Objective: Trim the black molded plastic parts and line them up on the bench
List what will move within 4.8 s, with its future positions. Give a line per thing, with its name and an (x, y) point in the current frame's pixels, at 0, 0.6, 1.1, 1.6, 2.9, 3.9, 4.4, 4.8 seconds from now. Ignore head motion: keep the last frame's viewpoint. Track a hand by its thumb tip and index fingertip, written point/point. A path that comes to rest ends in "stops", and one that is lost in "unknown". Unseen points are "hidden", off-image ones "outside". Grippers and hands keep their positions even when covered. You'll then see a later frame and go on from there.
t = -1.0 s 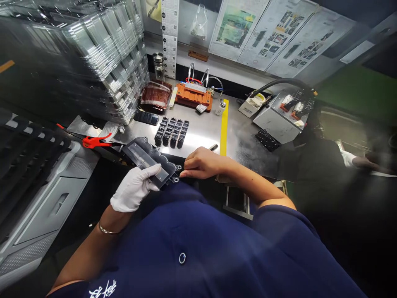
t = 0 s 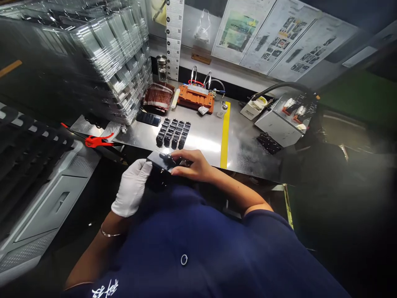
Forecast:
black molded plastic part: (160, 167) (164, 185) (166, 187) (167, 188) (170, 188) (172, 183) stops
slim metal trimming knife: (186, 161) (184, 166) (185, 174) (186, 173) (189, 175) (188, 173) (187, 174) (188, 170)
left hand: (156, 161)/(156, 166) (161, 169)/(160, 175) (163, 171)/(163, 175) (166, 171)/(165, 161) (169, 171)/(168, 161) (166, 171)/(162, 159) stops
right hand: (170, 172)/(167, 157) (178, 167)/(168, 168) (179, 175)/(168, 169) (179, 173)/(169, 167) (183, 177)/(171, 174) (179, 170)/(181, 179) (180, 176)/(182, 183) (183, 172)/(185, 181)

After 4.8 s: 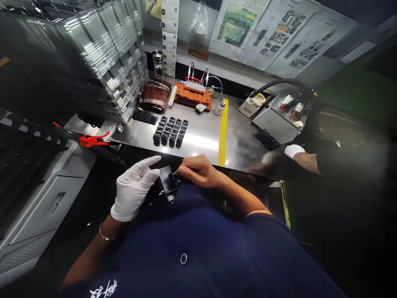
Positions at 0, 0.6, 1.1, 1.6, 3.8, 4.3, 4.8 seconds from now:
black molded plastic part: (167, 184) (165, 181) (167, 184) (161, 177) hidden hidden (162, 176)
slim metal trimming knife: (184, 170) (181, 170) (184, 173) (188, 165) (191, 157) (190, 156) (184, 165)
left hand: (163, 169)/(159, 158) (160, 167)/(156, 156) (162, 169)/(157, 157) (155, 161)/(155, 155) unknown
right hand: (179, 172)/(182, 180) (174, 173)/(178, 180) (173, 201)/(184, 186) (167, 187)/(182, 176) (172, 157)/(173, 157) (171, 157)/(172, 157) (174, 165)/(174, 170)

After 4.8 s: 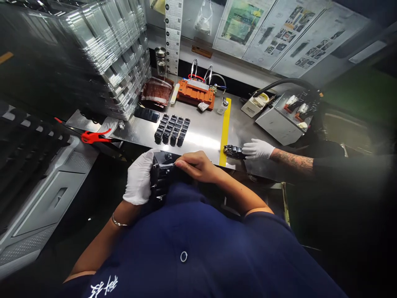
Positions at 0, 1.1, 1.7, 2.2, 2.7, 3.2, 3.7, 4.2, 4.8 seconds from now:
black molded plastic part: (163, 175) (183, 169) (217, 158) (219, 153) (208, 143) (214, 150) (199, 144) (203, 141) (204, 137)
slim metal trimming knife: (185, 164) (210, 165) (240, 162) (245, 157) (252, 147) (245, 146) (235, 151) (243, 148) (215, 143)
left hand: (157, 149)/(160, 152) (182, 150)/(176, 146) (235, 167)/(223, 150) (232, 162)/(222, 143) (225, 148)/(206, 126) (232, 143)/(221, 141) (218, 146)/(209, 143) (223, 144)/(212, 141) (172, 154)/(170, 150)
right hand: (175, 164)/(175, 169) (190, 189)/(206, 181) (229, 163)/(225, 157) (234, 155)/(228, 150) (252, 145)/(234, 143) (240, 137)/(231, 139) (231, 144)/(222, 152) (243, 140)/(230, 144) (204, 141)/(208, 145)

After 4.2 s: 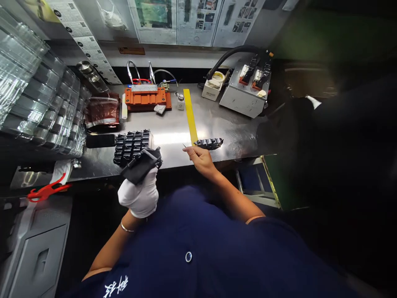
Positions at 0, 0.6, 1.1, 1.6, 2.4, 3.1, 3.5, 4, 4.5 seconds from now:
black molded plastic part: (141, 166) (166, 146) (151, 141) stops
black molded plastic part: (210, 144) (210, 144) (210, 144) (182, 154) (127, 207) (125, 212) stops
slim metal trimming knife: (192, 153) (176, 150) (178, 140) (195, 143) (120, 179) (125, 179) stops
left hand: (154, 167)/(146, 165) (120, 189)/(117, 185) (122, 194)/(123, 193) (164, 167)/(160, 165) (96, 219)/(100, 204) (85, 227)/(92, 207) (79, 228)/(86, 209) (79, 230)/(86, 210) (82, 230)/(89, 210)
right hand: (185, 147)/(181, 152) (164, 152)/(170, 154) (166, 140)/(169, 136) (178, 146)/(188, 147) (111, 183)/(114, 186) (95, 191)/(111, 187) (92, 190)/(110, 186) (91, 193)/(110, 188) (92, 188)/(111, 185)

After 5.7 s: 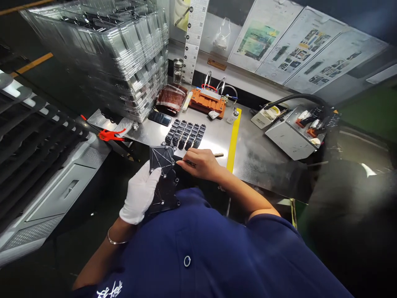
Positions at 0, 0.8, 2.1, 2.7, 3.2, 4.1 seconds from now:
slim metal trimming knife: (198, 157) (202, 155) (202, 160) (202, 160) (198, 161) (190, 166)
right hand: (178, 162)/(187, 164) (179, 167)/(192, 166) (181, 169)/(190, 169) (180, 170)/(190, 171) (176, 163)/(186, 166) (176, 165)/(183, 167)

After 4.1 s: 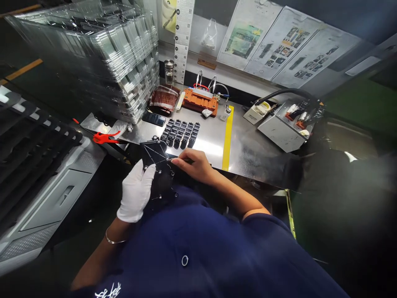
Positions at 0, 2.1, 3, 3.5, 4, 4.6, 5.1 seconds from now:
black molded plastic part: hidden (129, 166) (107, 172) (96, 167) (100, 155) (112, 151) (126, 157)
slim metal trimming knife: (184, 160) (187, 161) (166, 164) (175, 161) (172, 165) (169, 163) (178, 157)
right hand: (170, 160)/(177, 162) (170, 164)/(169, 150) (161, 162)/(162, 167) (170, 161)/(172, 167) (165, 165)/(163, 165) (161, 163)/(161, 164) (169, 157)/(171, 161)

